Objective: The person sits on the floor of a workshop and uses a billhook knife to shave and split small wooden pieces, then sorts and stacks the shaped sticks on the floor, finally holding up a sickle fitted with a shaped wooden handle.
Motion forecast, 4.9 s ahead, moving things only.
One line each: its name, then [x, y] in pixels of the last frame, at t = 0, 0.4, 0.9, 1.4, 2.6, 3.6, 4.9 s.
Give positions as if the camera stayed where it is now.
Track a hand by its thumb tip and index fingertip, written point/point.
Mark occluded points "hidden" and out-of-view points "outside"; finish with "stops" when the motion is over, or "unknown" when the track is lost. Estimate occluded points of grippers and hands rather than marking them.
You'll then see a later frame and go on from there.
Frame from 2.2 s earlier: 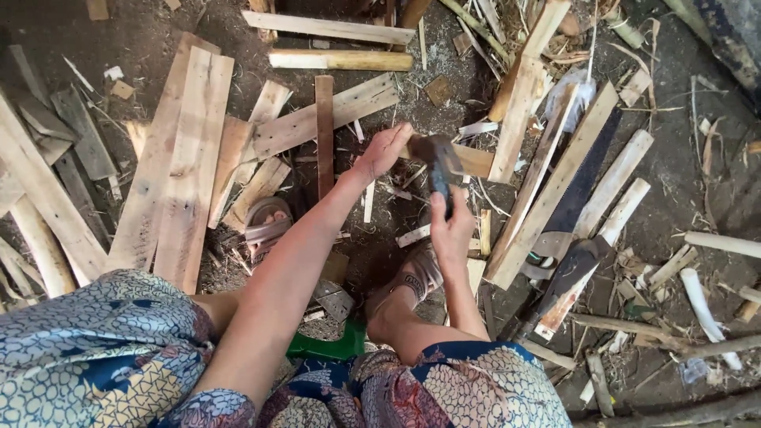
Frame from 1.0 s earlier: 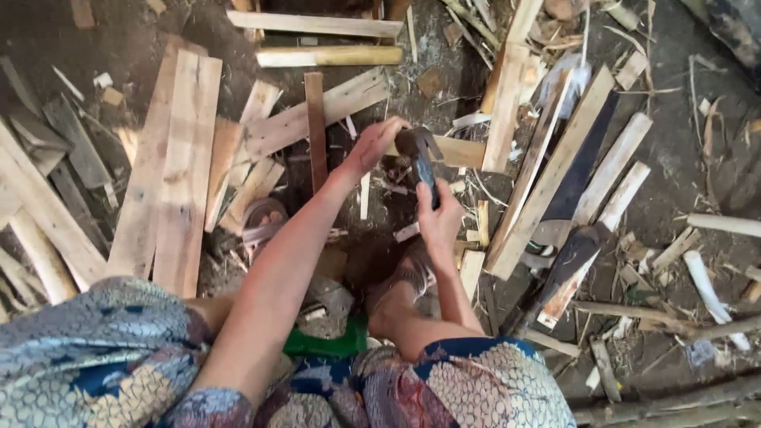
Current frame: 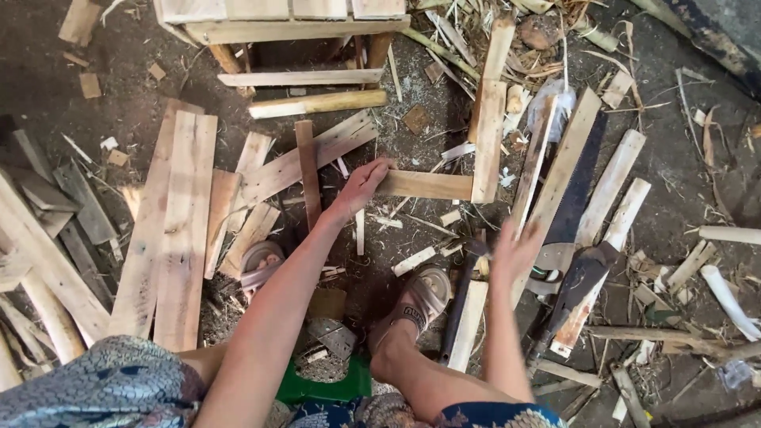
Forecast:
left hand: [385, 164]/[398, 164] [387, 170]/[400, 169] [386, 165]/[401, 168] [385, 159]/[396, 166] [388, 159]/[392, 170] [386, 154]/[392, 164] [377, 179]/[374, 146]
right hand: [507, 218]/[533, 219] [468, 86]/[515, 52] [499, 92]/[514, 80] [503, 86]/[517, 82] [500, 87]/[512, 88] [480, 147]/[514, 131] [476, 153]/[512, 137]

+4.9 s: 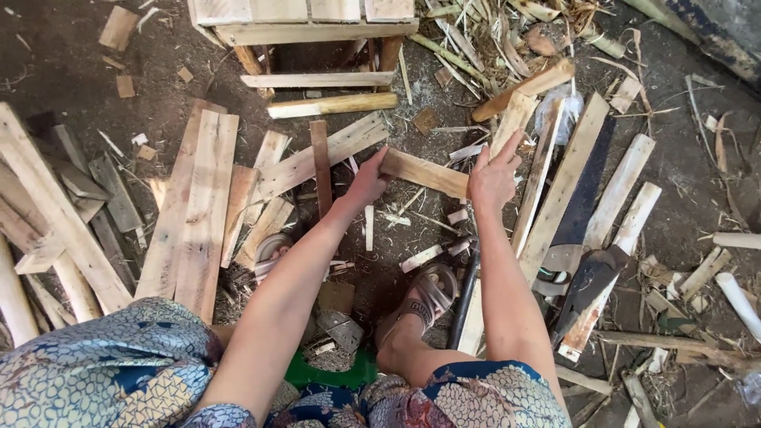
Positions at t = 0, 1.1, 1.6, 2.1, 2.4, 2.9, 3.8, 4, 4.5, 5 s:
wooden frame of slats nailed to round legs: [490, 170] [478, 156] stops
left hand: [390, 175]/[387, 143] outside outside outside outside outside outside outside outside outside
right hand: [486, 149]/[521, 133] [475, 138]/[510, 120] [473, 134]/[507, 117] stops

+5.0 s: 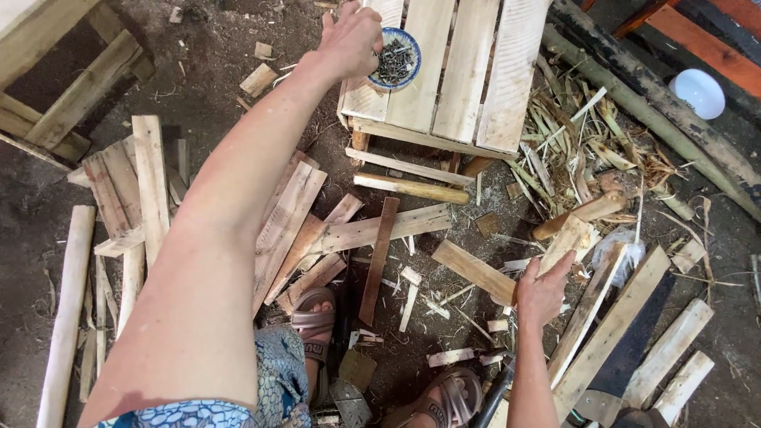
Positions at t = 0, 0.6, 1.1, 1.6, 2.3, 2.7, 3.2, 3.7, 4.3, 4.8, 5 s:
left hand: [361, 61]/[371, 59] [368, 34]/[372, 43] [382, 27]/[385, 29] [376, 35]/[377, 32] [373, 42]/[376, 40] [376, 41]/[376, 36] [369, 43]/[375, 43] [360, 50]/[370, 53] [364, 43]/[361, 50] [374, 49]/[376, 44] [376, 43]/[376, 40]

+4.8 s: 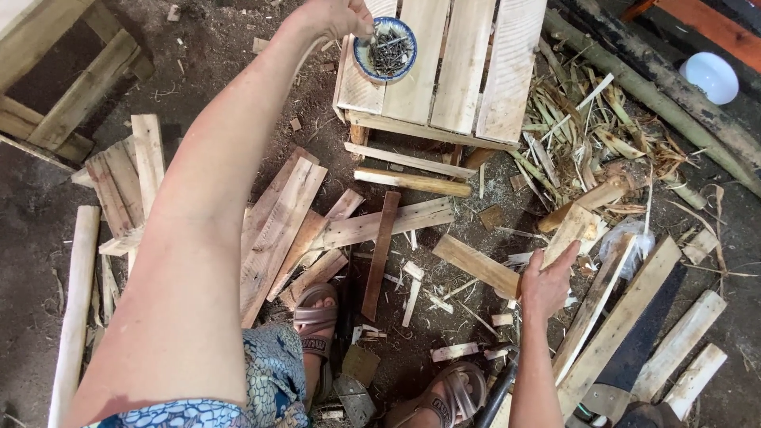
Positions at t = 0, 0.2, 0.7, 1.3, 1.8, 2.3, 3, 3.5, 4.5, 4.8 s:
left hand: [370, 36]/[372, 31] [371, 30]/[372, 27] [371, 24]/[372, 24] [376, 26]/[374, 23] [376, 29]/[373, 25] [367, 35]/[372, 19] [451, 212]/[452, 214] [444, 234]/[448, 241] [428, 237]/[434, 235] [442, 247]/[444, 241]

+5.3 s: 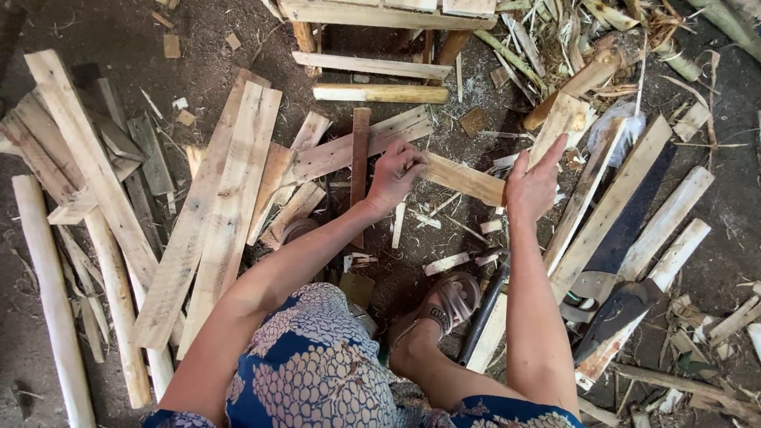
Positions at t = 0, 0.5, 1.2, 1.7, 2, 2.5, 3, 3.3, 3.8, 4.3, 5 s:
claw hammer with dark handle: [486, 307] [486, 307] [486, 307] [486, 307] [486, 307] [487, 311] [496, 319] [474, 290] [433, 236] [426, 225] [436, 227]
wooden frame of slats nailed to round legs: [523, 174] [524, 175] [526, 175] [527, 176] [532, 187] stops
right hand: [524, 154]/[565, 137] [524, 155]/[565, 137] [527, 155]/[568, 139] [528, 155]/[570, 139] [554, 231]/[574, 227] [486, 297]/[504, 296] [504, 294]/[505, 292] [491, 271]/[483, 266] [464, 213]/[452, 230] [457, 206]/[449, 223] [457, 205]/[448, 222]

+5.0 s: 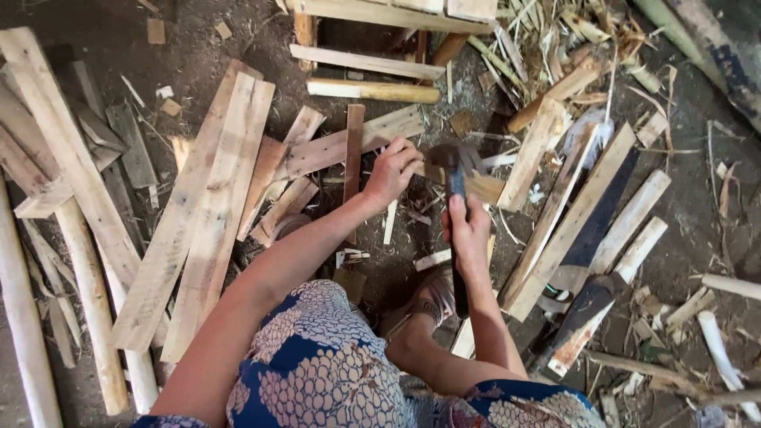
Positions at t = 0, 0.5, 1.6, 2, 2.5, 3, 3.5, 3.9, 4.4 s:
claw hammer with dark handle: [458, 208] [466, 212] [455, 199] [460, 203] [461, 198] [454, 204] [504, 286] [486, 306] [486, 306]
left hand: [420, 156]/[418, 158] [419, 157]/[423, 152] [420, 165]/[423, 138] [420, 168]/[424, 139] [421, 168]/[424, 139] [422, 170]/[426, 139] [423, 176]/[428, 135] [415, 168]/[428, 137] [426, 177]/[443, 140]
right hand: [458, 193]/[447, 210] [469, 197]/[456, 208] [461, 188]/[450, 204] [462, 195]/[451, 209] [460, 191]/[450, 210] [453, 197]/[447, 217] [495, 278]/[506, 282] [518, 227]/[561, 224] [516, 175]/[550, 158]

